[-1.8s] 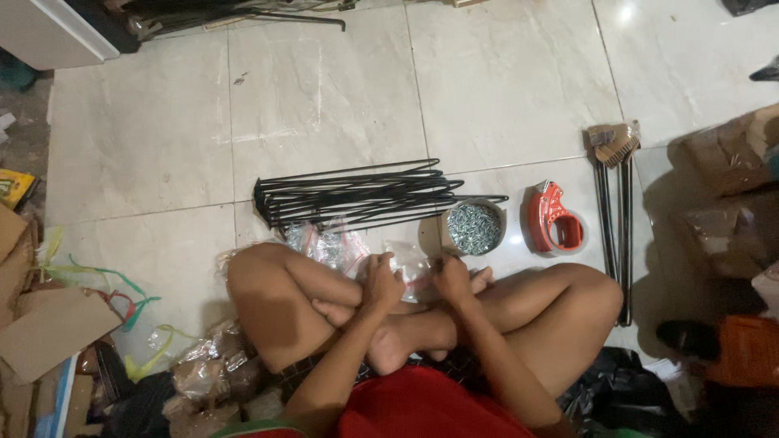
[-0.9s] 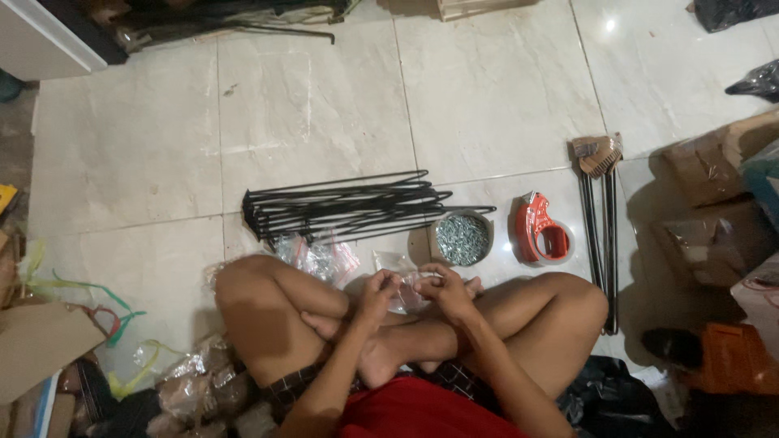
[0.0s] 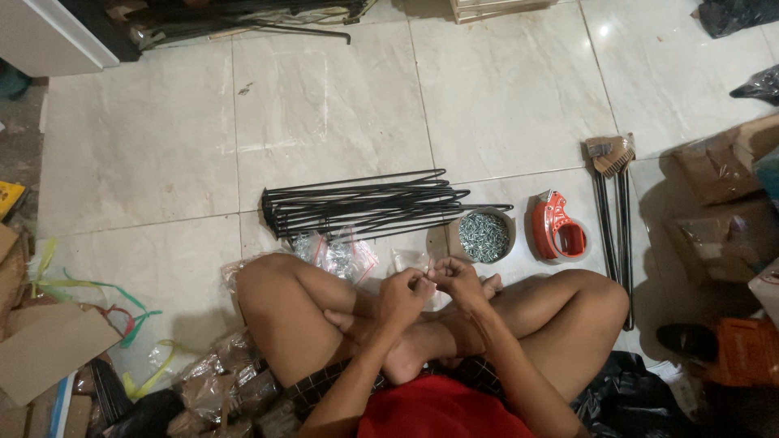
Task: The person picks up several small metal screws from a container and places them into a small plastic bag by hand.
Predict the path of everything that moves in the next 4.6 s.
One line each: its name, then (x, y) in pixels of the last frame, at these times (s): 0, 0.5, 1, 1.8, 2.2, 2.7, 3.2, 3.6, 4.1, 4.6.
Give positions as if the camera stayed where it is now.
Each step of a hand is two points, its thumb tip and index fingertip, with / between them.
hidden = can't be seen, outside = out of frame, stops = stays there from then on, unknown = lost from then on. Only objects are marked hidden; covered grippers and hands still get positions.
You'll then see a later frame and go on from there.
small clear zip bag: (431, 285) (430, 285) (429, 289) (436, 290) (434, 283) (437, 292) (415, 281) (421, 280) (418, 282) (410, 282)
left hand: (428, 281)/(426, 279) (427, 283)/(420, 281) (432, 272)/(428, 277) (432, 290)/(424, 286) (444, 310)/(445, 258) (438, 308)/(443, 276) (434, 286)/(415, 269) (440, 289)/(420, 267) (436, 288)/(419, 270) (430, 286)/(416, 268)
right hand: (427, 274)/(434, 267) (426, 279)/(430, 269) (420, 283)/(427, 274) (445, 287)/(448, 283) (451, 284)/(450, 282) (435, 288)/(439, 283) (485, 250)/(489, 235) (474, 246)/(478, 242) (478, 239)/(477, 239) (494, 229)/(491, 221)

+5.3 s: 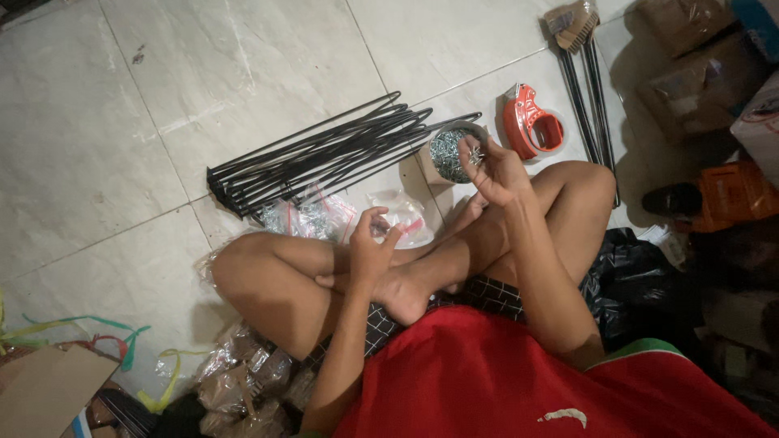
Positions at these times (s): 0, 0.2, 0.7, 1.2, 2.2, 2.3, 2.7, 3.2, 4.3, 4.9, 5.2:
small clear zip bag: (381, 227) (382, 226) (389, 226) (394, 225) (392, 225) (389, 225) (392, 226) (398, 223) (397, 225) (383, 218) (404, 210)
handful of small metal screws: (475, 155) (473, 156) (488, 167) (509, 168) (504, 169) (499, 172) (491, 173) (509, 167) (483, 170) hidden hidden
left hand: (403, 226)/(386, 210) (402, 224)/(386, 210) (410, 225)/(395, 211) (416, 223)/(401, 210) (412, 223)/(401, 210) (409, 224)/(398, 211) (412, 224)/(402, 211) (419, 222)/(407, 211) (418, 223)/(407, 213) (417, 221)/(389, 193) (437, 211)/(416, 190)
right hand: (488, 136)/(468, 136) (493, 138)/(462, 136) (507, 169)/(469, 136) (548, 187)/(486, 131) (573, 142)/(485, 131) (570, 145)/(478, 134) (504, 192)/(472, 141) (535, 174)/(486, 134) (494, 175)/(467, 142) (473, 198)/(480, 195) (426, 213)/(420, 208)

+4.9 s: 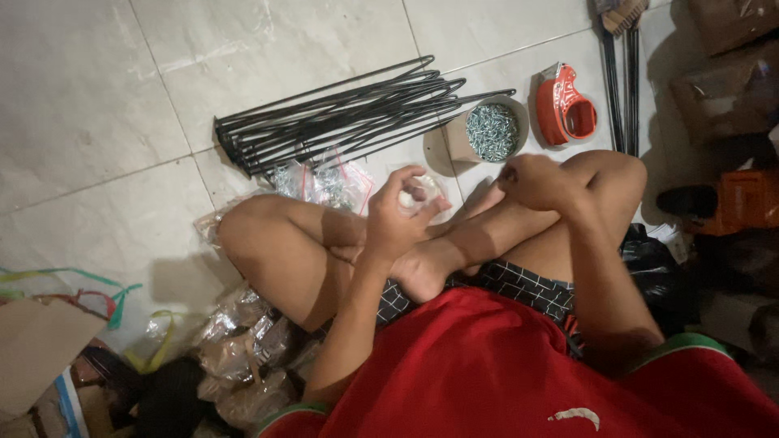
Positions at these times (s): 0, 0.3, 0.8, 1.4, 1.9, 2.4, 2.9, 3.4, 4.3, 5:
small clear zip bag: (414, 197) (439, 191) (464, 198) (493, 207) (499, 204) (490, 194) (464, 212) (428, 219) hidden hidden
clear pack of empty zip bags: (428, 185) (428, 185) (428, 185) (428, 185) (428, 185) (428, 185) (428, 185) (428, 185) (414, 193) (414, 200)
left hand: (450, 203)/(423, 170) (474, 195)/(454, 170) (486, 210)/(474, 183) (515, 228)/(527, 174) (508, 195)/(505, 198) (497, 192)/(485, 192) (471, 201)/(471, 205) (428, 208)/(424, 214) (424, 195)/(402, 186) (411, 196)/(391, 189)
right hand: (501, 183)/(506, 181) (472, 197)/(466, 190) (488, 218)/(452, 195) (491, 204)/(491, 196) (506, 190)/(502, 187) (499, 183)/(495, 183) (466, 206)/(465, 203) (429, 210)/(425, 213) (437, 202)/(433, 193) (440, 191)/(437, 195)

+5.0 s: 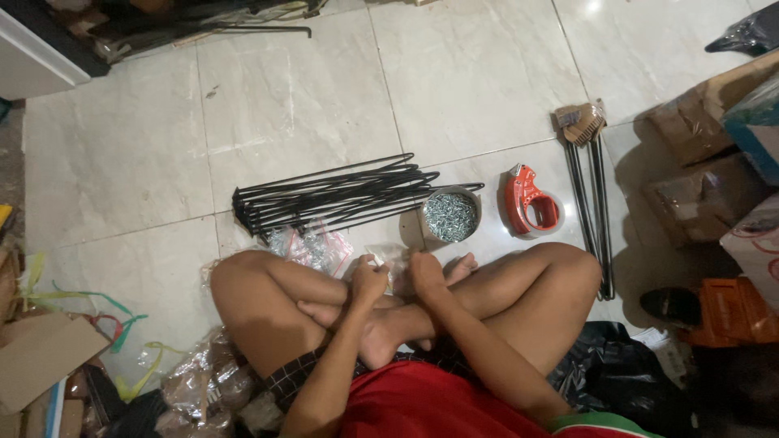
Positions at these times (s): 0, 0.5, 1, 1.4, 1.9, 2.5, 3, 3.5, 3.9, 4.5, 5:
small clear zip bag: hidden (403, 273) (404, 266) (391, 269) (400, 271) (409, 276) (413, 262) (397, 273) (394, 271) (368, 253) (386, 256)
clear pack of empty zip bags: (393, 268) (392, 257) (395, 250) stops
left hand: (388, 263)/(373, 256) (389, 267)/(373, 255) (412, 274)/(410, 260) (385, 261)/(375, 247) (398, 279)/(394, 261) (410, 280)/(411, 275) (405, 265)/(402, 260) (401, 291)/(403, 256) (392, 277)/(394, 254) (376, 258)/(374, 229) (416, 253)/(394, 232)
right hand: (415, 262)/(414, 266) (422, 266)/(416, 266) (410, 267)/(412, 253) (402, 273)/(399, 259) (400, 273)/(407, 256) (413, 279)/(414, 267) (422, 254)/(422, 250) (407, 275)/(407, 268) (407, 261)/(412, 256) (435, 219)/(432, 197) (440, 220)/(437, 213)

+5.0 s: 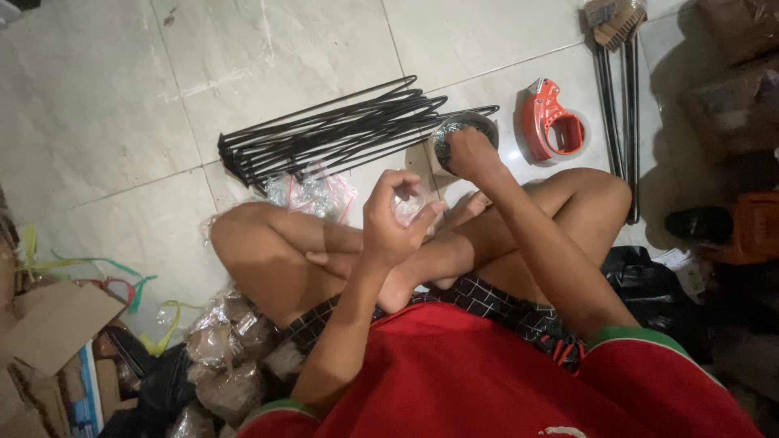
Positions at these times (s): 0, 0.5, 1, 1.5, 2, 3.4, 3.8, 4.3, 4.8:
small clear zip bag: (409, 208) (408, 202) (383, 209) (372, 209) (368, 207) (409, 206) (403, 205) (373, 217) (370, 217)
handful of small metal screws: hidden (483, 146) (473, 149) (484, 158) (476, 145) (515, 152) (497, 159) hidden hidden
left hand: (443, 202)/(416, 180) (433, 200)/(411, 181) (407, 204)/(389, 188) (394, 204)/(379, 188) (390, 202)/(374, 186) (431, 205)/(419, 186) (428, 204)/(410, 185) (397, 211)/(382, 196) (398, 213)/(375, 192)
right hand: (456, 156)/(452, 148) (484, 142)/(479, 136) (476, 143)/(467, 137) (493, 135)/(483, 128) (513, 135)/(467, 110) (524, 180)/(507, 126) (495, 133)/(483, 126) (466, 165)/(476, 160) (491, 149)/(491, 144)

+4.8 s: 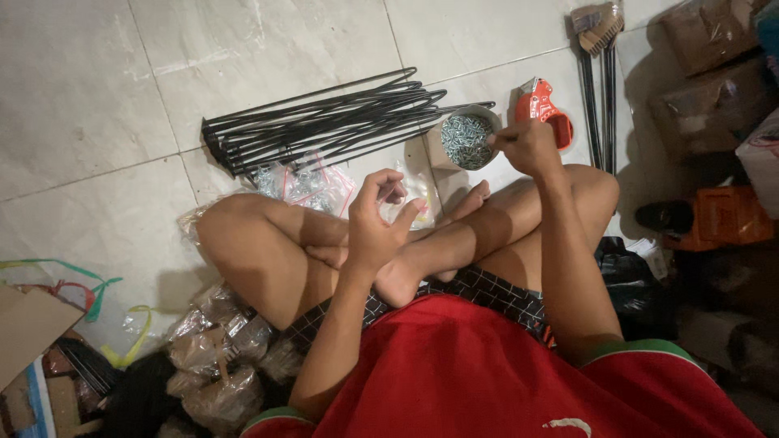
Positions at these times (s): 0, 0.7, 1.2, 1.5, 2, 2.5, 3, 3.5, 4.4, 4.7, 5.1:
small clear zip bag: (394, 203) (379, 196) (388, 231) (370, 247) (341, 187) (373, 189) (420, 193) (438, 201) (430, 209) (426, 216) (431, 222)
left hand: (424, 199)/(400, 177) (402, 194)/(377, 175) (401, 237)/(392, 222) (388, 239)/(372, 231) (355, 184)/(345, 185) (351, 166)/(347, 169) (447, 192)/(427, 168) (437, 198)/(440, 173) (453, 204)/(436, 198) (450, 214)/(440, 187) (456, 216)/(454, 191)
right hand: (493, 141)/(493, 137) (437, 156)/(438, 164) (423, 196)/(424, 199) (369, 190)/(373, 193) (375, 195)/(380, 191) (413, 158)/(399, 161) (433, 151)/(418, 164) (437, 200)/(439, 199) (473, 205)/(453, 196) (452, 209)/(451, 214) (445, 249)/(401, 205)

